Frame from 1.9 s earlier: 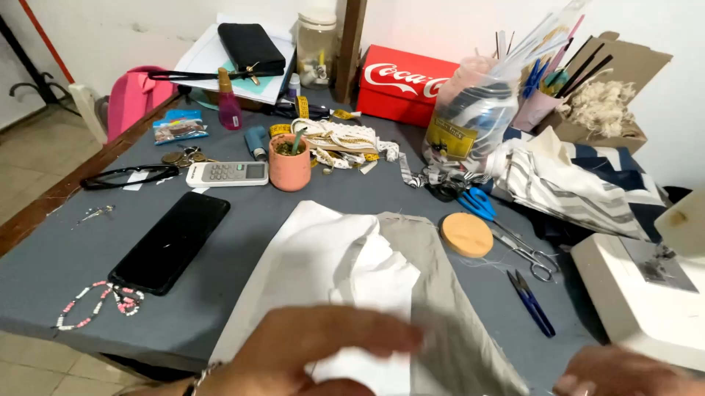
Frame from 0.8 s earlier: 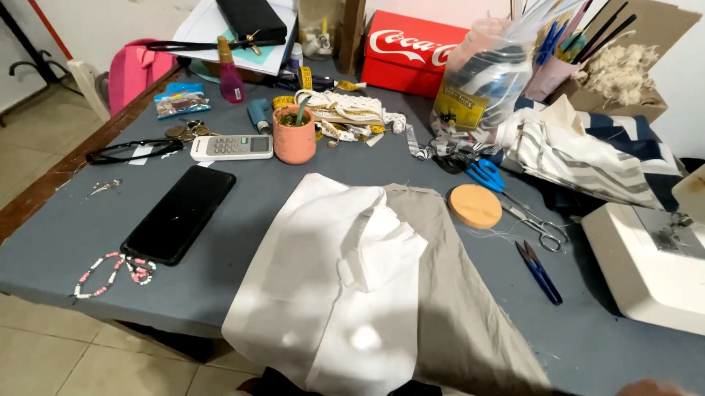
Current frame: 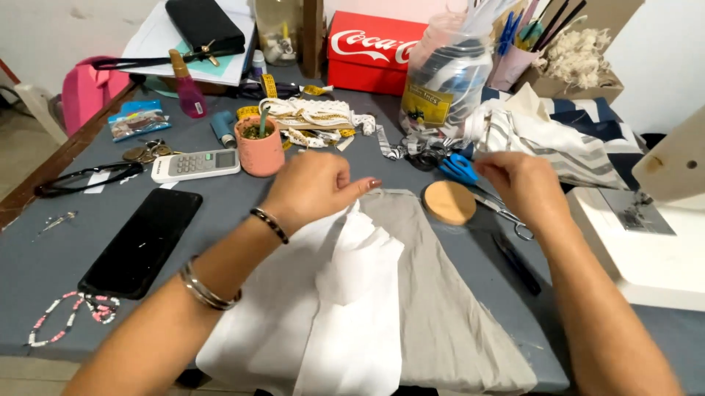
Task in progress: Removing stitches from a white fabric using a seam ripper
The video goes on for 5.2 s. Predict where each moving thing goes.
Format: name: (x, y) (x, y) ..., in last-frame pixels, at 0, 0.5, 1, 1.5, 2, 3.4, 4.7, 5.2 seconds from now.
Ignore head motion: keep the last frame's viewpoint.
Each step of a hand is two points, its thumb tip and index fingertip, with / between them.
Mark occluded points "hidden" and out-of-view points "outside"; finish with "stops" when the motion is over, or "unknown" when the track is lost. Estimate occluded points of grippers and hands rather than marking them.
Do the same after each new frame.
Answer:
black smartphone with beaded strap: (142, 243) (142, 243) (142, 243) (142, 243) (142, 243) (142, 243) (257, 188) (298, 161)
white and gray fabric piece: (347, 291) (355, 280) (344, 297) (383, 305) (394, 303) (371, 286) stops
dark blue thread snips: (517, 264) (511, 258) (465, 217) (439, 196) (448, 221) (443, 216) (483, 194) (466, 240)
left hand: (375, 183)/(340, 195) (344, 212)/(347, 198) (351, 234)/(350, 208) (409, 239)/(398, 213) (408, 260)/(408, 211) unknown
right hand: (485, 170)/(482, 167) (506, 264)/(527, 252) (477, 210)/(473, 214) (418, 207)/(432, 201) (429, 229)/(434, 215) (439, 223)/(440, 202) (463, 194)/(474, 163) (329, 234)/(328, 174)

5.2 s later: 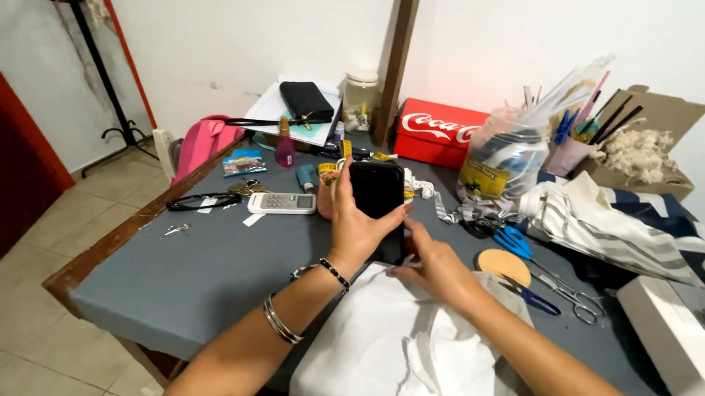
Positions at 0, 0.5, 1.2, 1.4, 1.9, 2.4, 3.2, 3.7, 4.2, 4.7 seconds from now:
black smartphone with beaded strap: (380, 207) (416, 203) (421, 217) (426, 220) (415, 210) (403, 202) (413, 207) (406, 205) stops
left hand: (406, 211)/(349, 156) (385, 208)/(397, 205) (393, 218)/(404, 217) (395, 222)/(406, 222) (389, 214)/(401, 213) (385, 210)/(393, 205) (402, 243)/(401, 213) (392, 242)/(395, 207) stops
right hand: (393, 275)/(400, 222) (421, 266)/(436, 212) (437, 257)/(433, 217) (458, 224)/(474, 177) (407, 278)/(401, 232) (428, 292)/(418, 245) (432, 280)/(427, 230) (429, 286)/(422, 239) (430, 283)/(425, 236) (439, 286)/(426, 239)

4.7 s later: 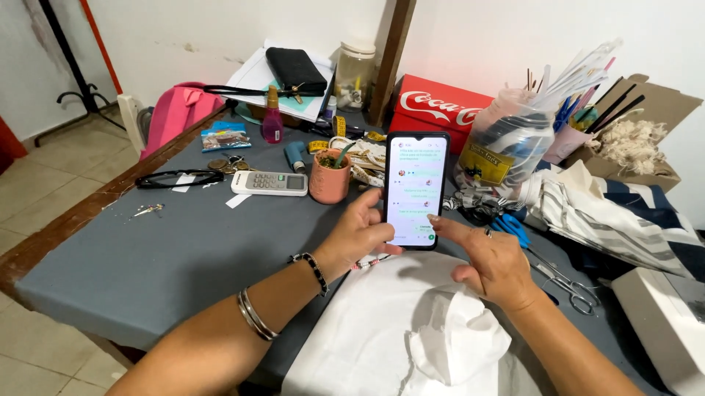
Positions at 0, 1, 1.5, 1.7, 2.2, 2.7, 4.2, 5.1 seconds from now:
black smartphone with beaded strap: (415, 191) (408, 183) (414, 188) (417, 192) (420, 194) (413, 187) (426, 200) (428, 204)
right hand: (454, 283)/(437, 229) (446, 313)/(425, 255) (444, 300)/(431, 244) (449, 289)/(440, 234) (450, 271)/(443, 214) (456, 289)/(428, 246) (482, 263)/(459, 207) (469, 265)/(451, 206)

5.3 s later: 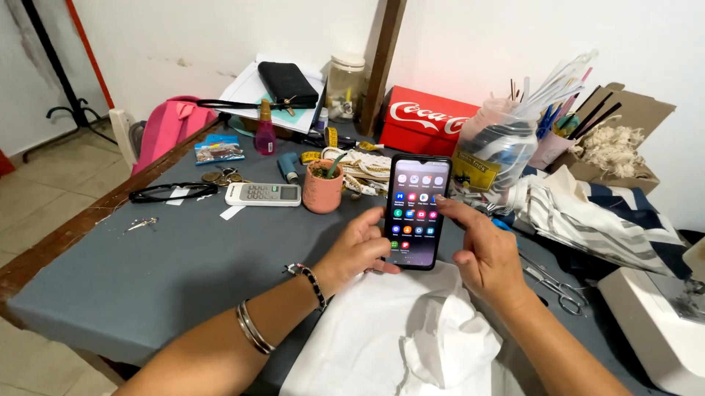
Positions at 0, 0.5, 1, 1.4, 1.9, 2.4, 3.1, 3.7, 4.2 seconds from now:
right hand: (458, 260)/(443, 207) (459, 252)/(441, 198) (466, 261)/(444, 205) (444, 278)/(421, 223) (456, 284)/(425, 227) (462, 265)/(439, 212) (464, 263)/(436, 204) (464, 265)/(429, 218) (479, 265)/(435, 220)

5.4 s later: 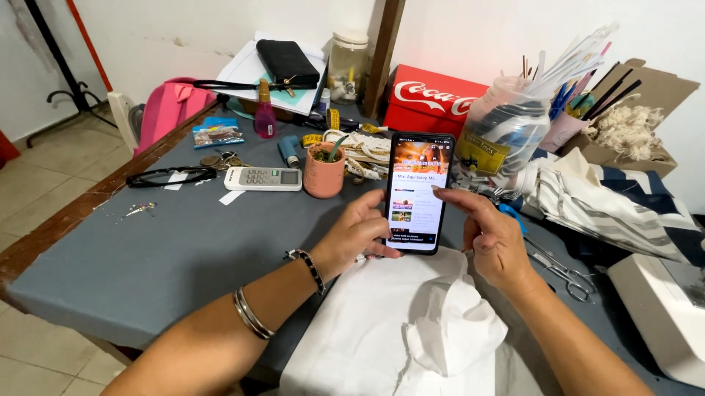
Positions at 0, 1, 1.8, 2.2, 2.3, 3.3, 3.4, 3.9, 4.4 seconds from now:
right hand: (495, 246)/(448, 195) (484, 246)/(442, 206) (493, 246)/(448, 197) (494, 244)/(447, 203) (494, 244)/(447, 204) (489, 248)/(443, 210) (491, 249)/(443, 208) (494, 252)/(452, 224) (491, 251)/(449, 222)

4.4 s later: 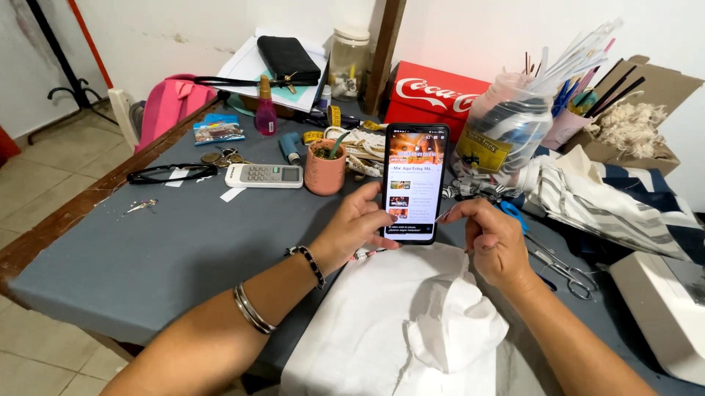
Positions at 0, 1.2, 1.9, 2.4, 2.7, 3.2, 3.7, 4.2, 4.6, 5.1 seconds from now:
black smartphone with beaded strap: (414, 184) (412, 184) (413, 184) (413, 184) (412, 185) (406, 181) (393, 190) (493, 27) (435, 86) (430, 105)
left hand: (398, 218)/(403, 190) (391, 220)/(400, 190) (389, 218)/(401, 190) (388, 218)/(402, 192) (390, 218)/(401, 190) (388, 215)/(396, 185) (436, 235)/(383, 184) (503, 72)/(461, 15) (446, 117)/(414, 87) (441, 133)/(405, 97)
right hand: (493, 247)/(450, 218) (493, 252)/(450, 224) (489, 252)/(447, 223) (489, 252)/(447, 224) (488, 247)/(449, 222) (420, 255)/(423, 225) (409, 259)/(418, 233) (525, 293)/(529, 267) (506, 312)/(498, 294) (504, 325)/(491, 320)

